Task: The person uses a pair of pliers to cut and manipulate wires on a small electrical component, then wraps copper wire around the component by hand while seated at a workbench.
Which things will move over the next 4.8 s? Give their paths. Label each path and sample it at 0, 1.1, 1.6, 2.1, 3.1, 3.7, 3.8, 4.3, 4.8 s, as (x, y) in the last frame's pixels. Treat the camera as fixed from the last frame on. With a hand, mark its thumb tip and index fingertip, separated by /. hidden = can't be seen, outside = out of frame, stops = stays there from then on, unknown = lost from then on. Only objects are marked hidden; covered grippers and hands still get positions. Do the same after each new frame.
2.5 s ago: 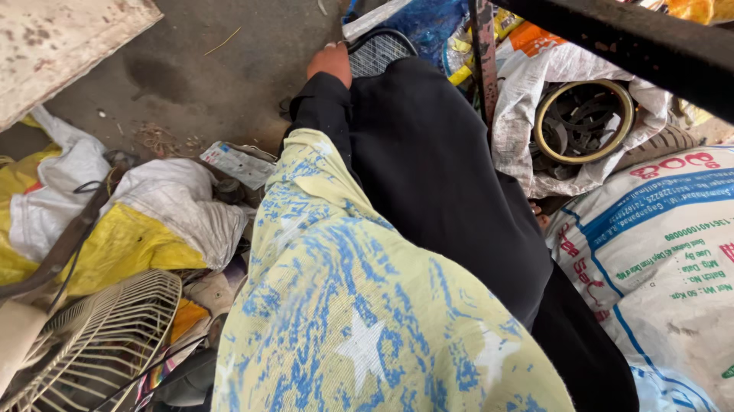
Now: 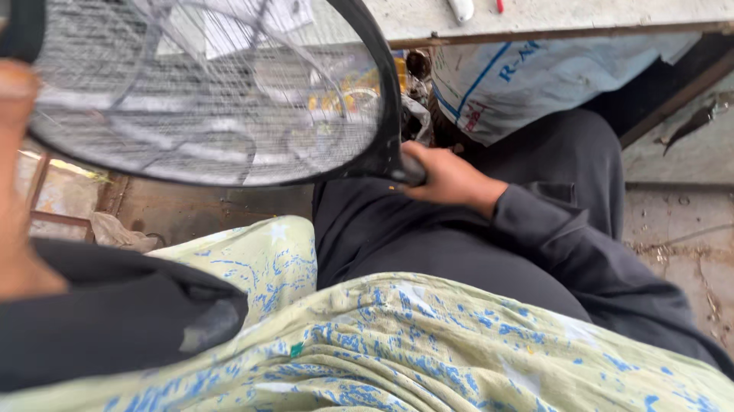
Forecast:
black mosquito swatter racket: (218, 92) (372, 83) (373, 114) (384, 119) (332, 139) stops
red and yellow handled pliers: (500, 6) (500, 6) (500, 6) (500, 6) outside (426, 94) (416, 98) (415, 105) (412, 116)
small green and yellow electrical component: hidden (342, 189) (326, 198) (325, 179) (326, 77) (335, 68) (347, 75) (364, 92) (372, 100)
left hand: (73, 82)/(60, 63) (357, 193)/(359, 188) (339, 202)/(343, 194) (334, 179)/(337, 170) (319, 88)/(322, 56) (326, 82)/(334, 54) (334, 89)/(349, 63) (349, 101)/(366, 83) (350, 107)/(369, 91)
right hand: (403, 193)/(395, 152) (413, 152)/(434, 145) (404, 164)/(423, 166) (399, 176)/(421, 175) (476, 10)/outside (416, 118)/(434, 49) (404, 121)/(422, 51) (404, 129)/(425, 62) (403, 137)/(415, 76)

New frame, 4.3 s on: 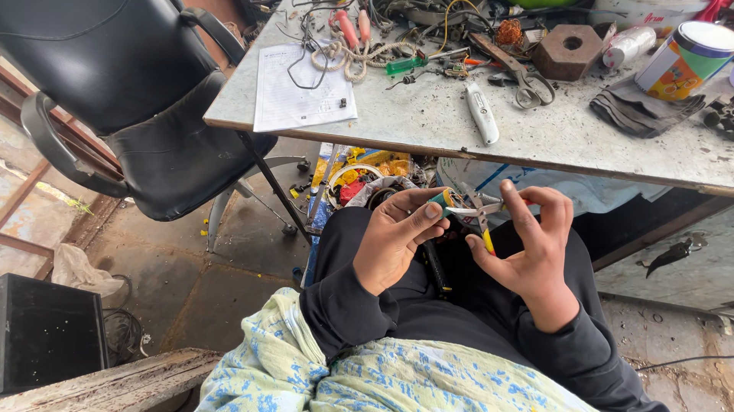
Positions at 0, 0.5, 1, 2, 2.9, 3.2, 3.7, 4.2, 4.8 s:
red and yellow handled pliers: (482, 215) (480, 225) (479, 235) (468, 228) (458, 226) (460, 225) (458, 228) (459, 232) (562, 111)
small green and yellow electrical component: (443, 203) (450, 210) (442, 224) (435, 210) (430, 207) (426, 205) (432, 209) (428, 210) (415, 181)
left hand: (431, 209)/(443, 194) (432, 215)/(445, 200) (437, 243)/(446, 215) (433, 227)/(433, 205) (428, 220)/(428, 205) (429, 220)/(426, 203) (433, 223)/(427, 204) (429, 219)/(427, 202) (400, 179)/(415, 164)
right hand: (472, 236)/(503, 186) (471, 243)/(496, 197) (478, 242)/(486, 205) (468, 247)/(477, 203) (457, 256)/(461, 211) (464, 247)/(467, 213) (454, 254)/(460, 212) (457, 262)/(446, 235) (557, 132)/(579, 106)

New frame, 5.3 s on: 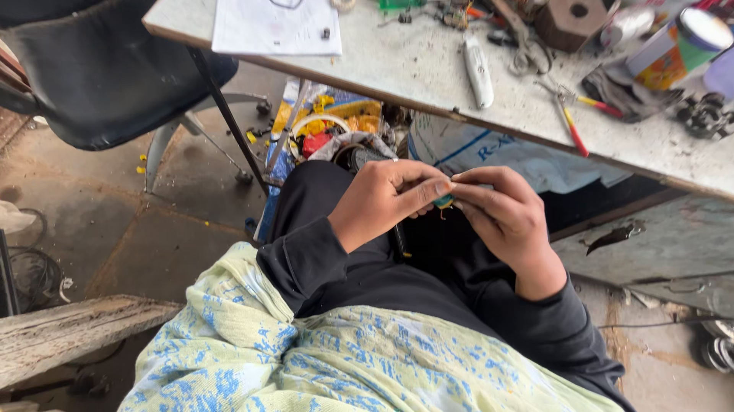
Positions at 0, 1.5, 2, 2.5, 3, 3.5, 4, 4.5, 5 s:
small green and yellow electrical component: (444, 198) (505, 234) (474, 210) (451, 204) (451, 225) (449, 203) (452, 201) (488, 198) (489, 218)
left hand: (444, 187)/(445, 182) (500, 245)/(516, 226) (475, 229)/(499, 200) (434, 220)/(470, 199) (428, 233)/(461, 213) (448, 220)/(453, 188) (447, 213)/(454, 191) (487, 215)/(498, 182) (474, 223)/(512, 213)
right hand: (461, 199)/(456, 184) (556, 209)/(560, 204) (485, 210)/(486, 200) (454, 205)/(462, 200) (448, 194)/(452, 189) (462, 213)/(470, 198) (464, 217)/(477, 208) (501, 210)/(507, 202) (487, 218)/(494, 210)

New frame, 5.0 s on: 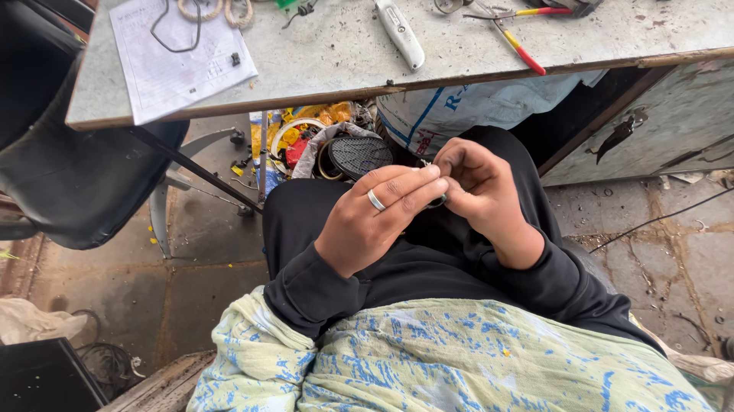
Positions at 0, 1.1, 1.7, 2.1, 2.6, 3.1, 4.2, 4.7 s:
red and yellow handled pliers: (507, 23) (515, 22) (517, 53) (500, 74) (406, 193) (348, 238) (395, 188) (401, 190)
small green and yellow electrical component: (436, 189) (389, 158) (398, 160) (386, 158) (326, 145) (292, 146) (366, 168) (359, 175)
left hand: (419, 201)/(442, 182) (384, 171)/(384, 136) (399, 179)/(388, 149) (394, 177)/(373, 153) (327, 163)/(326, 140) (271, 156)/(307, 157) (378, 180)/(358, 161) (374, 186)/(351, 167)
right hand: (442, 187)/(444, 177) (486, 62)/(523, 16) (511, 100)/(536, 29) (504, 106)/(515, 68) (398, 203)/(397, 161) (373, 268)/(354, 186) (400, 216)/(404, 138) (400, 208)/(400, 161)

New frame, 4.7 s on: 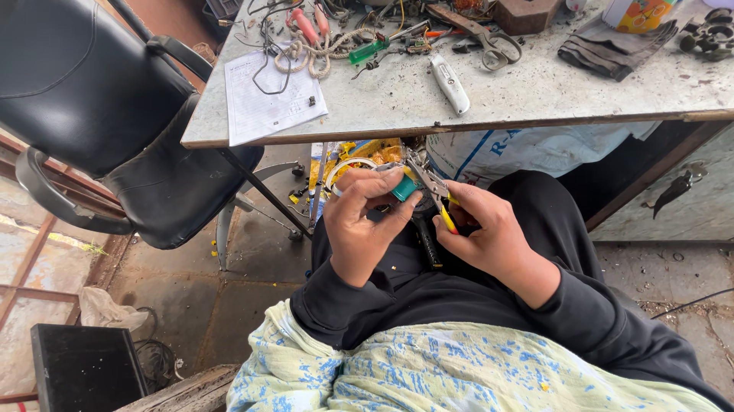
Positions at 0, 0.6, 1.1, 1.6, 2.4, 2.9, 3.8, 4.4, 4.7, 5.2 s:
red and yellow handled pliers: (440, 199) (438, 200) (441, 198) (443, 202) (441, 200) (451, 201) (484, 208) (477, 214) (459, 203) (429, 210)
small green and yellow electrical component: (405, 185) (404, 186) (400, 184) (410, 188) (410, 187) (419, 182) (453, 182) (443, 167) (430, 177) (381, 177)
left hand: (417, 197)/(399, 177) (415, 199)/(396, 177) (411, 198)/(396, 176) (419, 204)/(405, 178) (421, 204)/(405, 178) (428, 197)/(414, 168) (459, 199)/(449, 168) (443, 184)/(445, 151) (438, 194)/(427, 163) (377, 188)/(377, 159)
right hand: (437, 223)/(439, 181) (437, 233)/(442, 161) (448, 228)/(447, 181) (439, 239)/(439, 169) (439, 238)/(442, 164) (446, 232)/(454, 181) (471, 239)/(485, 194) (463, 261)/(456, 222) (444, 247)/(459, 184) (429, 262)/(411, 203)

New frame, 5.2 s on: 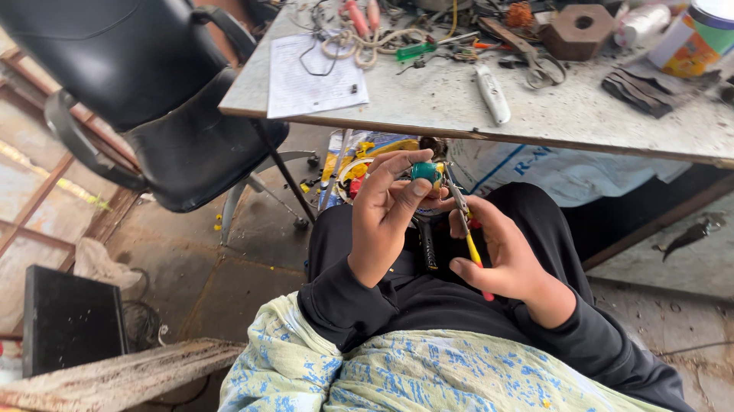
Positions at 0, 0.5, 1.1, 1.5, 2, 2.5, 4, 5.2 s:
red and yellow handled pliers: (463, 215) (438, 205) (453, 203) (510, 198) (542, 242) (528, 221) (565, 102) (585, 99)
small green and yellow electrical component: (428, 174) (395, 169) (414, 163) (473, 175) (504, 182) (513, 196) (391, 163) (450, 204)
left hand: (422, 184)/(426, 155) (375, 169)/(396, 153) (396, 160)/(415, 150) (467, 186)/(461, 161) (501, 204)/(495, 170) (513, 213)/(514, 184) (385, 174)/(387, 134) (455, 227)/(437, 191)
right hand: (455, 267)/(446, 205) (477, 254)/(411, 232) (492, 249)/(422, 230) (546, 252)/(463, 212) (513, 273)/(527, 204) (506, 258)/(540, 190) (554, 127)/(577, 96) (464, 199)/(470, 191)

